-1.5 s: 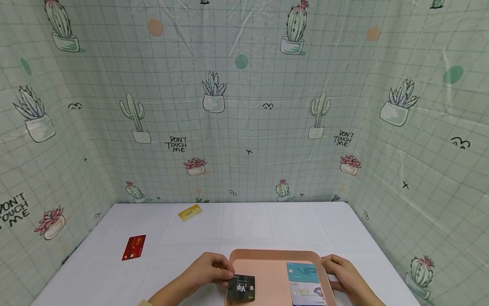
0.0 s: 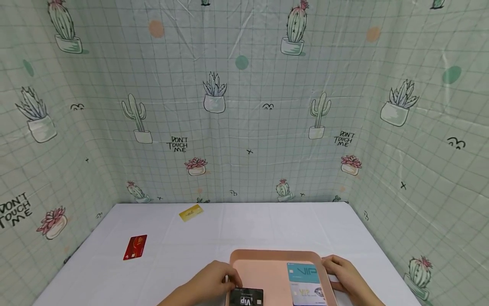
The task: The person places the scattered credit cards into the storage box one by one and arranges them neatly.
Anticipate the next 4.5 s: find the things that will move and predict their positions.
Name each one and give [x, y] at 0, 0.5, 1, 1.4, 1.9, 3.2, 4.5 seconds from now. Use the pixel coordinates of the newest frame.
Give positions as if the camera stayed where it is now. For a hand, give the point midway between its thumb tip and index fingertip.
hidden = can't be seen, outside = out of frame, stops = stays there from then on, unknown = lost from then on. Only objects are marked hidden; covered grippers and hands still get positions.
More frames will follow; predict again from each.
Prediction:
left hand: [241, 285] [241, 296] [240, 295] [241, 296] [240, 296] [244, 298] [237, 273]

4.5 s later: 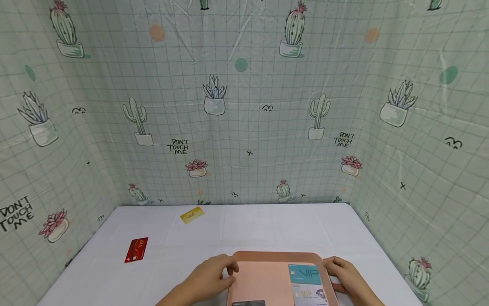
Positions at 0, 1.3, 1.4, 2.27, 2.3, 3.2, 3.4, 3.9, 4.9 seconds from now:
left hand: [238, 274] [201, 261] [199, 261] [181, 257] [180, 257] [164, 255] [158, 253] [149, 252] [147, 252]

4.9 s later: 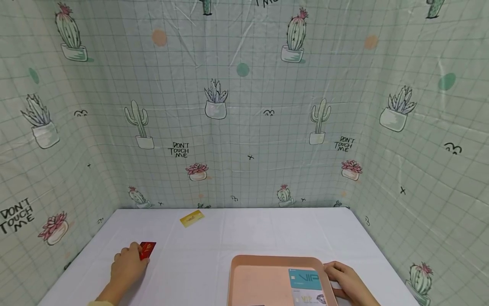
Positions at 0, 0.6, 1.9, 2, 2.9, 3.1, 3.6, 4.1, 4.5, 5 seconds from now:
red VIP card: [146, 250] [149, 250] [155, 247] [156, 246] [170, 246] [173, 246] [179, 245] [182, 245] [188, 246] [194, 246]
left hand: [147, 255] [148, 253] [156, 250] [157, 250] [171, 249] [173, 249] [179, 250] [183, 251] [187, 253] [193, 254]

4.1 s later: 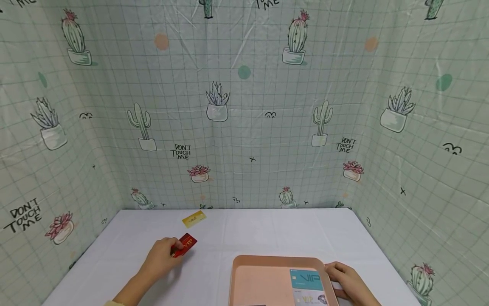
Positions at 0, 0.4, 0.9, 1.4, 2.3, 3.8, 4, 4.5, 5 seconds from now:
red VIP card: [185, 245] [190, 245] [196, 246] [201, 248] [207, 251] [228, 258] [231, 259] [243, 267] [254, 277]
left hand: [185, 251] [189, 253] [195, 254] [200, 256] [205, 260] [226, 267] [229, 269] [242, 277] [253, 286]

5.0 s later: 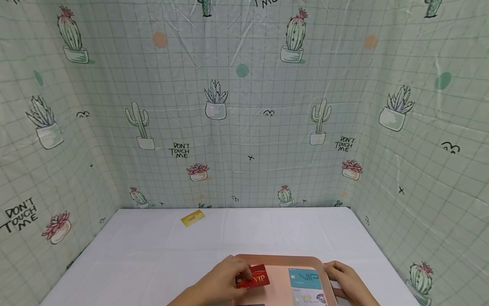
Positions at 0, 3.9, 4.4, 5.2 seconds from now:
red VIP card: [253, 276] hidden [254, 290] [248, 291]

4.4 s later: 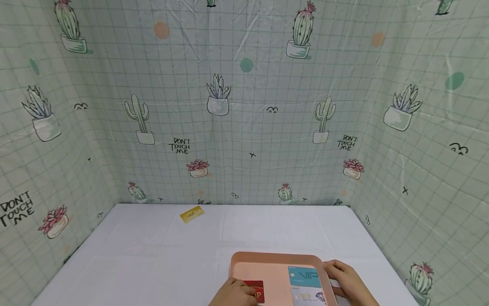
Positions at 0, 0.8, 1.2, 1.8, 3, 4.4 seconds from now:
left hand: outside [253, 289] [249, 277] [241, 267] [232, 255] [209, 242]

